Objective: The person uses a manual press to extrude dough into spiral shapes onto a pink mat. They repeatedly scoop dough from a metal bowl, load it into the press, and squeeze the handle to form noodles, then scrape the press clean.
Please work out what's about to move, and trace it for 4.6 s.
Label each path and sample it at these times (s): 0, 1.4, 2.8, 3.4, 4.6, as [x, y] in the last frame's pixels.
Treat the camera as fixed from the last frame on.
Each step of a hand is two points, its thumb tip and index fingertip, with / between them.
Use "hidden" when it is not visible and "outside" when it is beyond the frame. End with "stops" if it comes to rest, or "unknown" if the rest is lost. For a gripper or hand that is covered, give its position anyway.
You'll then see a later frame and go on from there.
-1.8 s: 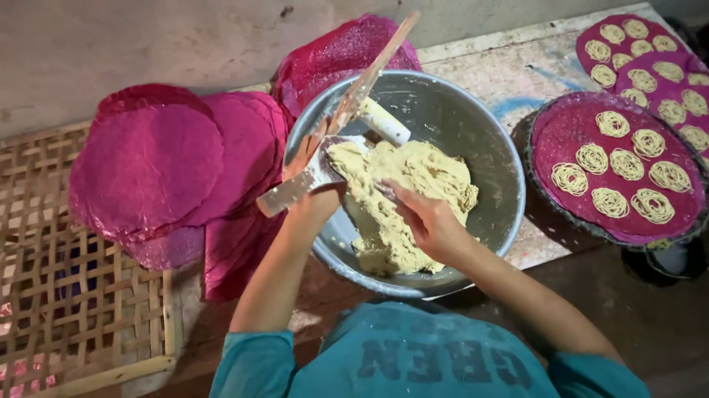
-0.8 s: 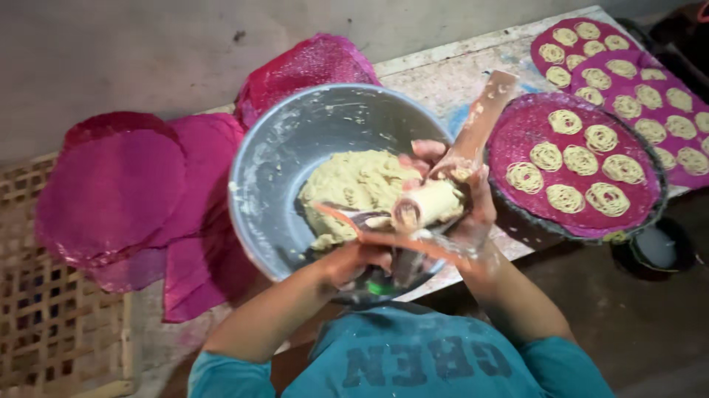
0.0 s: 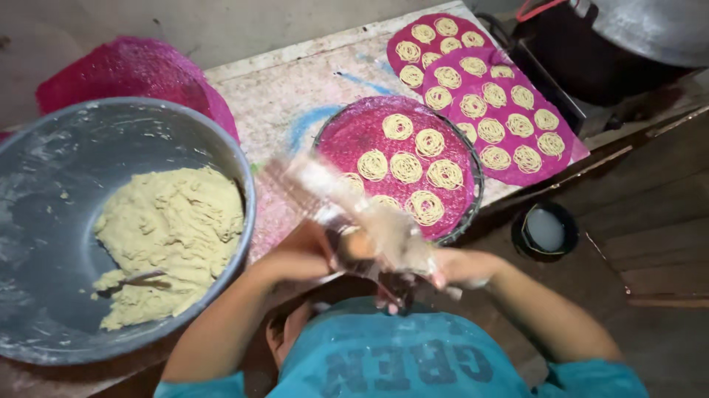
wooden dough press: [363, 230] [363, 168] [348, 140] [372, 165] [342, 125]
left hand: [348, 272]/[357, 246] [296, 140]/[334, 111] [297, 116]/[305, 119] [331, 178]/[353, 186] [291, 109]/[305, 109]
right hand: [433, 289]/[374, 287] [428, 198]/[404, 241] [393, 168]/[404, 195] [413, 183]/[416, 215] [385, 142]/[399, 173]

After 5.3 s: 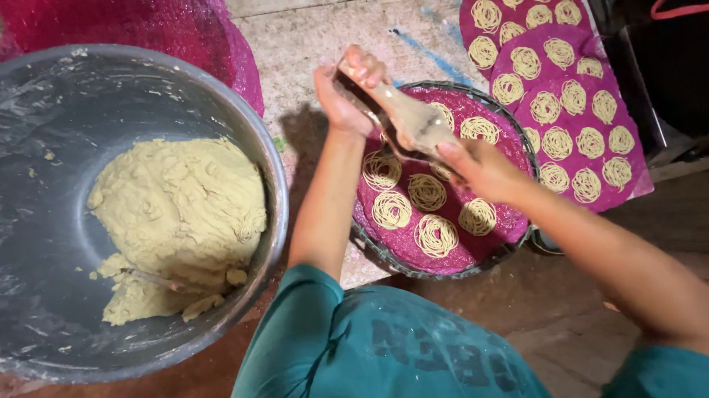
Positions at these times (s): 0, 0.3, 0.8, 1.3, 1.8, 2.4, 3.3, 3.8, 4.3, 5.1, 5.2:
wooden dough press: [410, 124] [417, 137] [430, 131] [424, 61] [320, 60] [345, 63] stops
dark pink mat with dough spirals: [439, 180] [439, 180] [439, 180] [439, 180] [439, 180] [462, 180] [450, 173] [466, 187] [633, 182] [596, 143] [596, 143]
left hand: [332, 64]/[351, 71] [341, 78]/[360, 83] [375, 143]/[384, 140] [344, 188]/[358, 158] [351, 237]/[359, 219] [384, 204]/[373, 198] [375, 187]/[355, 181] [419, 184]/[402, 184] [586, 139]/[576, 136] [183, 355]/[137, 391] [106, 384]/outside
right hand: [445, 145]/[451, 174] [453, 157]/[465, 193] [465, 161]/[463, 186] [442, 119]/[439, 128] [339, 77]/[353, 46] [534, 145]/[541, 133] [543, 144]/[545, 138] [577, 146]/[574, 141] outside [470, 182]/[450, 158] [389, 183]/[369, 161]

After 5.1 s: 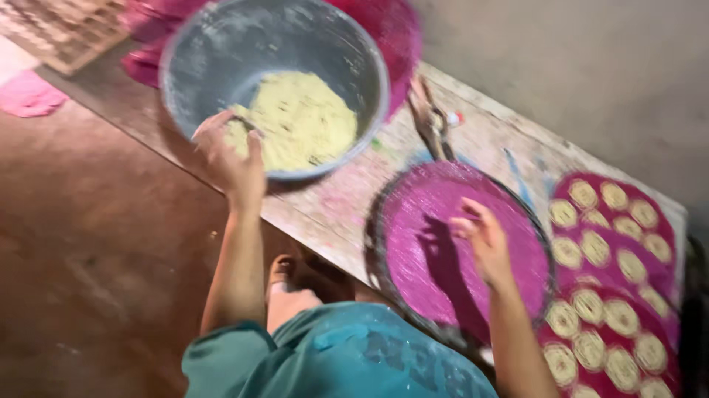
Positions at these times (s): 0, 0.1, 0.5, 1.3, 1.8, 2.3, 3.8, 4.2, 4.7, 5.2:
wooden dough press: [431, 122] [431, 122] [431, 122] [431, 122] [431, 122] [431, 122] [509, 60] [453, 165] [503, 204] [554, 238]
large metal bowl: [275, 83] [275, 83] [334, 112] [287, 96] [220, 89] stops
round black basket tray: [463, 252] [463, 252] [463, 252] [463, 252] [463, 252] [461, 238] [436, 217] [462, 196] stops
bright pink round mat: [465, 252] [465, 252] [465, 252] [465, 252] [465, 252] [466, 240] [461, 158] [461, 158] [455, 215] [449, 218]
left hand: [253, 137]/[232, 119] [203, 130]/[166, 119] [231, 121]/[226, 116] [168, 90]/[152, 84] [386, 193]/[387, 179] [405, 205]/[410, 207] [381, 178]/[380, 173] [420, 110]/[452, 121] [432, 174]/[431, 159] [444, 161]/[441, 156]
right hand: [468, 221]/[466, 201] [418, 185]/[416, 170] [408, 159]/[419, 143] [370, 123]/[377, 111] [535, 296]/[583, 310] [487, 301]/[481, 290] [495, 106]/[526, 89] [463, 217]/[447, 233] [507, 240]/[487, 257] [536, 275]/[505, 262]

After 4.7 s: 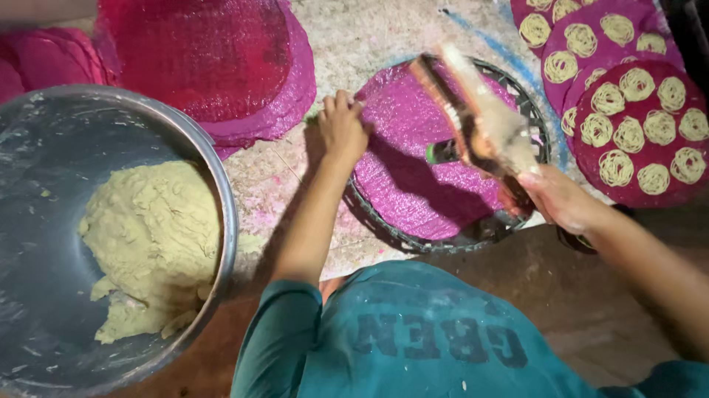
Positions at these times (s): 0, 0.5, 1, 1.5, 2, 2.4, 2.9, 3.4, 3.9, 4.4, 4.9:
wooden dough press: [487, 130] [576, 140] [531, 134] [406, 153] [394, 140] [413, 134] [415, 133] [410, 126] [428, 116] [459, 112] [366, 314]
bright pink round mat: [434, 155] [427, 156] [283, 49] [343, 50] stops
purple-pink mesh mat: hidden hidden [429, 141] [429, 141] [429, 141] [429, 141] [429, 141] [429, 141] [429, 141] [428, 145] [408, 159]
left hand: [375, 124]/[360, 106] [376, 101]/[367, 96] [233, 38]/[188, 12] [316, 99]/[340, 114] [304, 86]/[330, 105] [316, 81]/[344, 100] [333, 81]/[353, 95] [366, 136]/[388, 139] [368, 179]/[374, 151] [365, 174]/[369, 160] [380, 297]/[395, 273]
right hand: [521, 172]/[507, 196] [586, 204]/[530, 186] [550, 187]/[520, 203] [448, 168]/[464, 202] [437, 152]/[439, 166] [454, 145]/[468, 170] [460, 146]/[460, 151] [448, 148]/[451, 152] [469, 149]/[457, 147] [499, 148]/[484, 156] [443, 333]/[432, 253]

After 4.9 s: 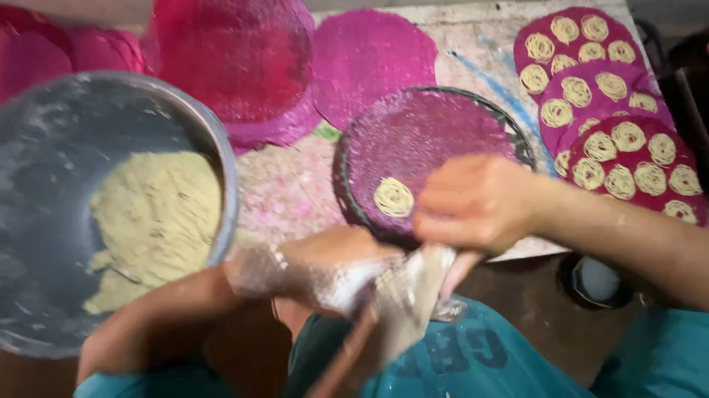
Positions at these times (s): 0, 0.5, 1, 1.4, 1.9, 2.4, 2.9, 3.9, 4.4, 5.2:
wooden dough press: [371, 293] [118, 249] outside outside [18, 198] [16, 202] outside outside [159, 131] [382, 182]
left hand: [386, 274]/[400, 257] [52, 262]/[81, 247] outside outside [43, 224]/[10, 163] [49, 230]/[17, 186] outside outside [155, 190]/[168, 172] [383, 207]/[399, 187]
right hand: [438, 294]/[434, 226] [203, 274]/[194, 256] [145, 237]/[152, 215] [136, 274]/[143, 269] [40, 235]/outside [21, 254]/outside outside outside [11, 199]/[17, 85] [405, 213]/[417, 136]

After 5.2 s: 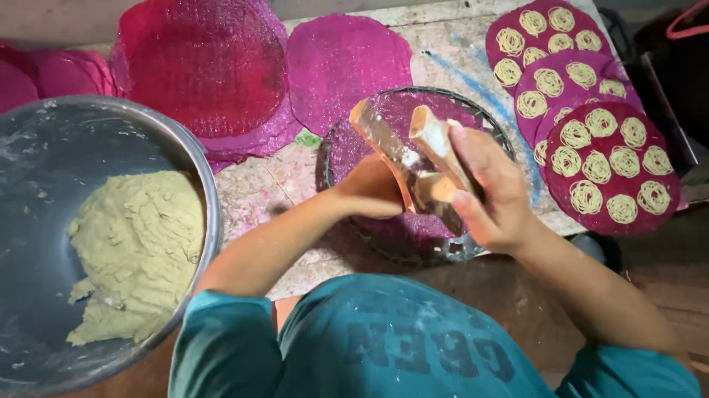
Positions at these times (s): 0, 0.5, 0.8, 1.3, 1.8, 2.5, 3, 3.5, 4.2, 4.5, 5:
wooden dough press: [421, 171] [432, 161] [405, 140] [396, 133] [401, 129] [399, 136] [422, 103] [397, 117] [405, 111] [389, 102] [413, 113]
left hand: [416, 196]/[430, 176] [339, 100]/[390, 64] [338, 89]/[348, 93] [331, 87]/[343, 94] [331, 83]/[344, 90] [339, 115]/[368, 126] [367, 136]/[366, 112] [345, 64]/[352, 82] [352, 64]/[356, 79] [339, 54]/[345, 70] [365, 68]/[376, 75]
right hand: [455, 196]/[465, 126] [485, 183]/[460, 215] [447, 166]/[445, 194] [434, 156]/[447, 179] [437, 148]/[451, 170] [437, 152]/[443, 174] [454, 130]/[450, 156] [426, 127]/[434, 155] [441, 111]/[452, 141] [423, 110]/[432, 135] [447, 120]/[453, 148]

